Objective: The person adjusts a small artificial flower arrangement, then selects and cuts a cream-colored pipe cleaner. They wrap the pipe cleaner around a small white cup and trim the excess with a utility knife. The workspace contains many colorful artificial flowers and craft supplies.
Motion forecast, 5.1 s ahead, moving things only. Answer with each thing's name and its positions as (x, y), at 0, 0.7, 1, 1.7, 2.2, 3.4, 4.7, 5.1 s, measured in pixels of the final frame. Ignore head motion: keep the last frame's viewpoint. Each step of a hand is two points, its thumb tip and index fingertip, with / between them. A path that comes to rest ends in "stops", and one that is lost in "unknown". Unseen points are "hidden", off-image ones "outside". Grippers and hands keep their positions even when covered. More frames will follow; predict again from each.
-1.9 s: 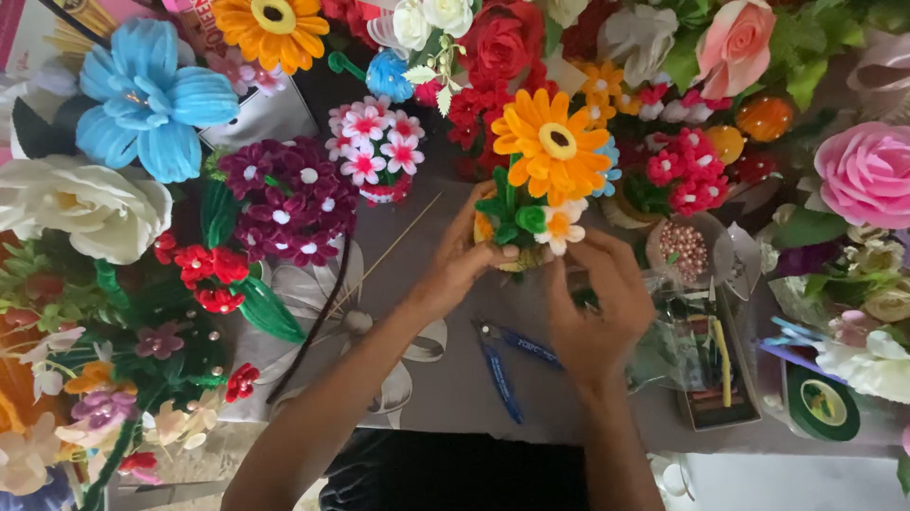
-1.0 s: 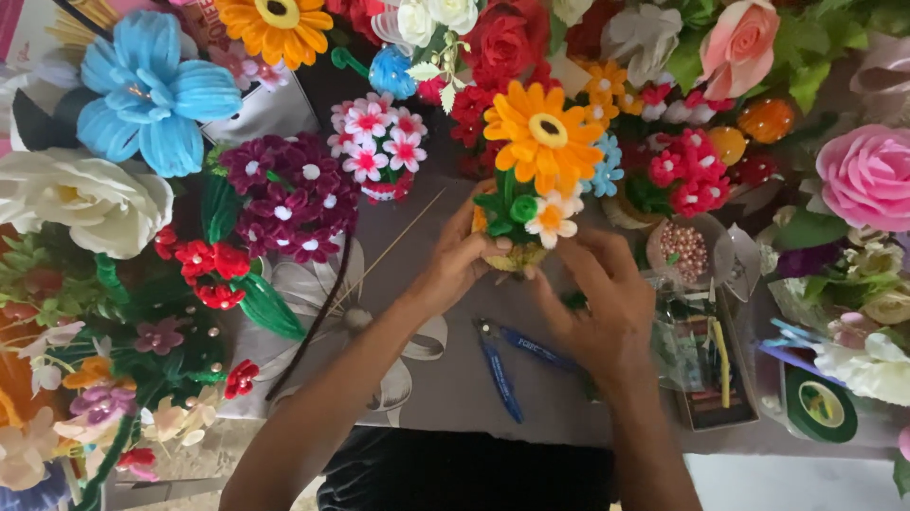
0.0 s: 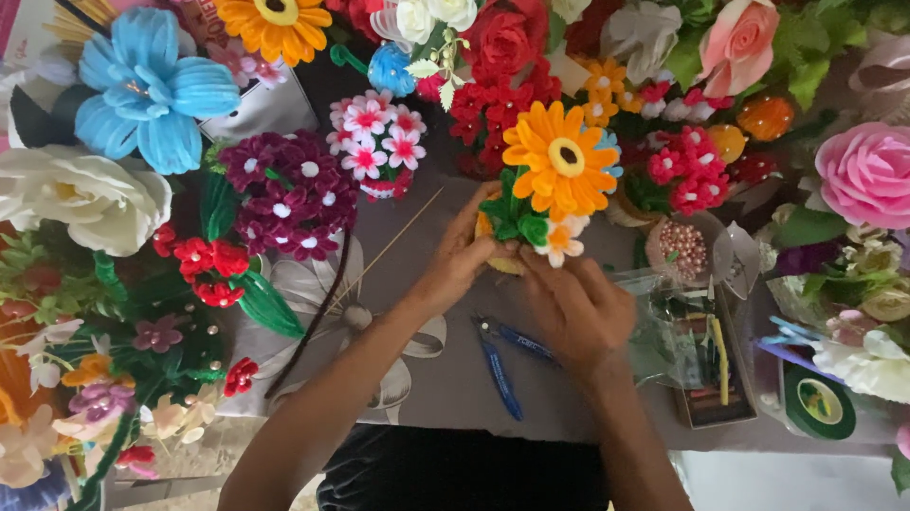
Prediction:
small yellow pot with orange daisy arrangement: (540, 196) (542, 198) (539, 193) (537, 196) (533, 190) (519, 187) (524, 182) (544, 174)
left hand: (510, 244)/(517, 185) (514, 251)/(517, 191) (510, 243)/(514, 189) (507, 246)/(514, 183) (508, 235)/(513, 181) (487, 238)/(503, 207) (509, 242)/(522, 213) (514, 258)/(517, 186)
right hand: (526, 267)/(528, 251) (551, 278)/(558, 246) (520, 279)/(530, 257) (523, 272)/(514, 251) (527, 294)/(525, 263) (520, 283)/(529, 249) (525, 271)/(544, 241) (545, 267)/(564, 237)

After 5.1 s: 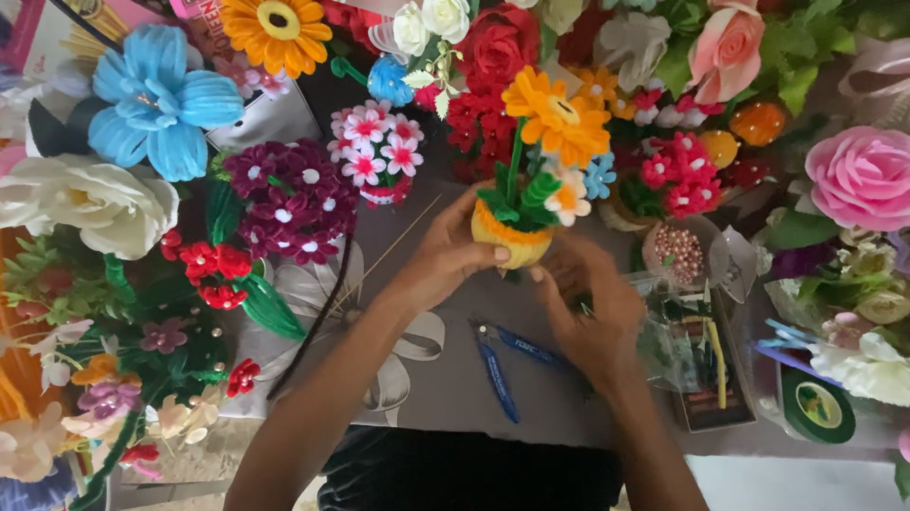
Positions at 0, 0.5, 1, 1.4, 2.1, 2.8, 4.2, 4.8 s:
small yellow pot with orange daisy arrangement: (537, 177) (548, 189) (545, 188) (546, 196) (544, 197) (547, 199) (450, 254) (460, 250)
clear plastic bag of green moss: (665, 334) (665, 334) (665, 334) (665, 334) (665, 334) (665, 334) (630, 333) (640, 339)
left hand: (509, 259)/(512, 189) (521, 269)/(515, 189) (538, 267)/(513, 186) (546, 259)/(511, 185) (539, 252)/(507, 188) (542, 251)/(504, 190) (469, 295)/(418, 259) (544, 405)/(529, 383)
right hand: (539, 268)/(557, 238) (530, 279)/(550, 239) (529, 281)/(546, 240) (539, 294)/(547, 271) (515, 289)/(531, 243) (514, 298)/(520, 262) (706, 314)/(703, 293) (703, 307)/(692, 293)

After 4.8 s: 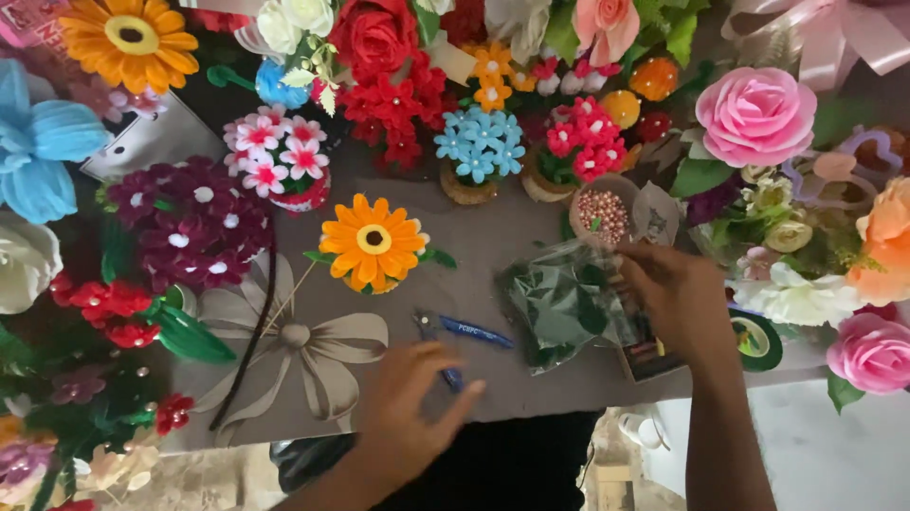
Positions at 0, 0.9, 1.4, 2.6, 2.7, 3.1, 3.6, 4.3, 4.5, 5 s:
clear plastic bag of green moss: (564, 305) (571, 321) (574, 322) (559, 314) (560, 314) (559, 318) (572, 318) (569, 314) (559, 315) (560, 319)
thin pale yellow stick: (645, 313) (645, 313) (645, 313) (645, 313) (645, 313) (641, 297) (638, 298) (751, 315) stops
black-handled scissors: hidden hidden hidden (638, 300) (638, 300) (638, 300) (638, 300) (643, 299) (641, 297) (632, 324)
left hand: (479, 386)/(462, 366) (618, 262)/(620, 246) (615, 269)/(606, 251) (580, 262)/(582, 250) (581, 263)/(582, 251) (586, 264)/(585, 251) (595, 257)/(587, 249) (586, 258)/(586, 249) (583, 261)/(578, 253) (585, 260)/(592, 249)
right hand: (625, 264)/(615, 252) (641, 261)/(645, 239) (645, 253)/(645, 238) (656, 333)/(664, 334) (648, 337)/(666, 334) (641, 335)/(649, 342) (644, 331)/(649, 332) (641, 338)/(657, 334) (638, 330)/(649, 337) (640, 372)/(651, 359)

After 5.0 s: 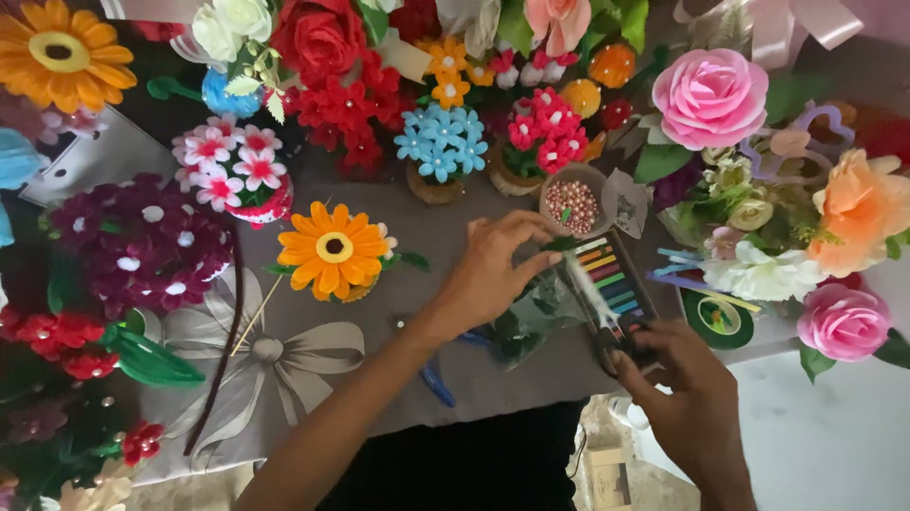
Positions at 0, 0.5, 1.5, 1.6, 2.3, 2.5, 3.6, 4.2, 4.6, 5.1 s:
clear plastic bag of green moss: (535, 315) (529, 318) (527, 320) (526, 320) (527, 321) (527, 320) (506, 301) stops
black-handled scissors: (607, 314) (594, 308) (589, 301) (588, 299) (590, 302) (590, 302) (599, 297) (631, 318) stops
small tuft of green moss: (560, 246) (554, 254) hidden hidden hidden hidden hidden (468, 354) (405, 341) (332, 327)
left hand: (557, 254)/(563, 242) (553, 260)/(554, 255) (567, 272)/(575, 239) (576, 276)/(575, 249) (574, 264)/(581, 249) (576, 264)/(581, 248) (576, 261)/(580, 241) (470, 363)/(475, 347) (356, 350)/(361, 333) (319, 349)/(325, 322)
right hand: (618, 361)/(628, 347) (589, 350)/(622, 342) (596, 340)/(628, 340) (598, 340)/(625, 341) (590, 335)/(620, 337) (592, 336)/(621, 339) (597, 334)/(623, 337) (618, 350)/(665, 374) (457, 379)/(465, 350) (340, 338)/(344, 326)

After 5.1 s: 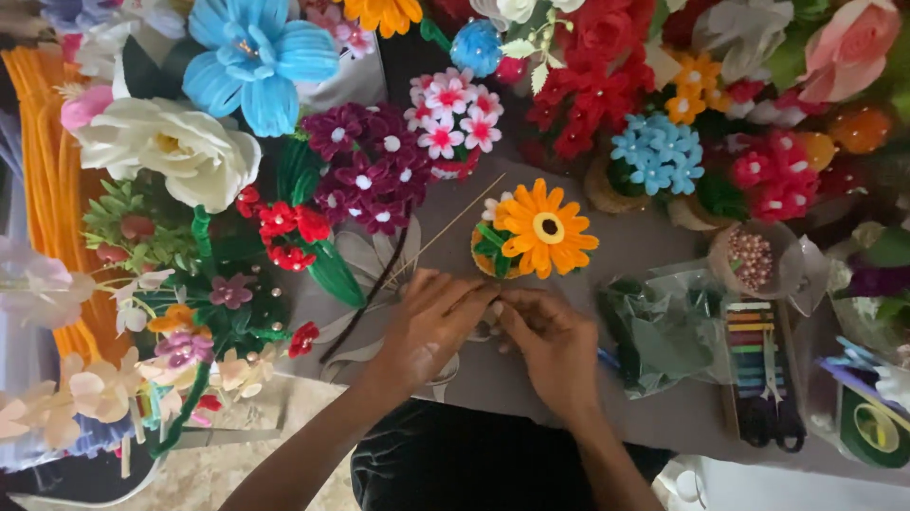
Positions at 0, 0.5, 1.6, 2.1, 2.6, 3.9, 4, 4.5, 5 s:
small yellow pot with orange daisy arrangement: (533, 236) (533, 236) (632, 209) (666, 202) (663, 200) (629, 190) (628, 192) (636, 205) (650, 190)
small tuft of green moss: (496, 295) (510, 282) hidden hidden hidden hidden hidden hidden hidden
left hand: (490, 312)/(500, 290) (486, 303)/(460, 233) (614, 273)/(569, 198) (641, 283)/(622, 187) (632, 272)/(611, 180) (589, 233)/(577, 166) (588, 237)/(576, 170) (601, 245)/(583, 166) (619, 263)/(589, 159)
right hand: (495, 307)/(498, 297) (509, 292)/(512, 287) (615, 268)/(620, 252) (669, 253)/(669, 245) (659, 246)/(662, 236) (606, 280)/(620, 258) (606, 279)/(623, 254) (597, 274)/(616, 254) (618, 271)/(631, 250)

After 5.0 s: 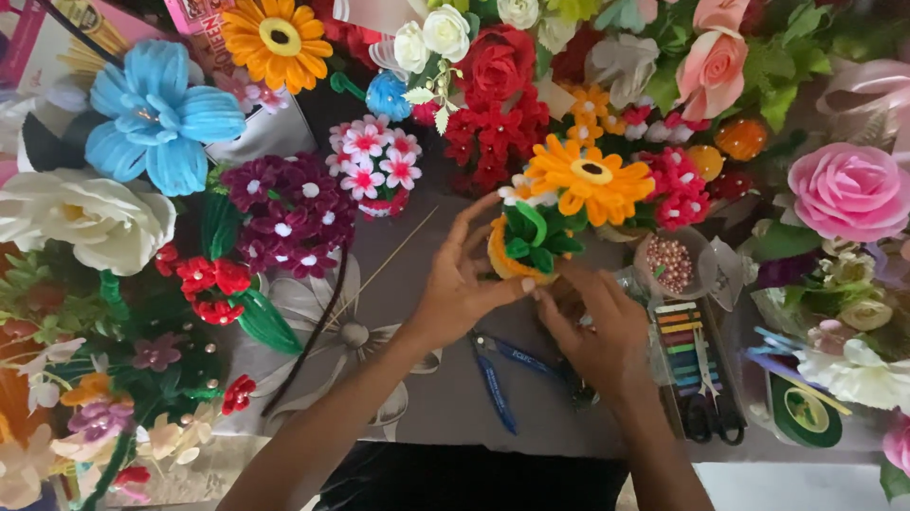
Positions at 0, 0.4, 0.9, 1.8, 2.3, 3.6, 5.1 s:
small yellow pot with orange daisy arrangement: (555, 213) (559, 219) (547, 212) (518, 202) (518, 196) (506, 197) (496, 199)
left hand: (533, 284)/(498, 190) (533, 285)/(495, 191) (518, 281)/(492, 199) (529, 288)/(511, 225) (498, 274)/(488, 212) (464, 261)/(492, 225) (453, 249)/(483, 235)
right hand: (539, 291)/(546, 270) (536, 293)/(545, 271) (536, 292)/(585, 232) (499, 279)/(558, 250) (491, 304)/(515, 255) (492, 313)/(518, 282) (482, 299)/(497, 264)

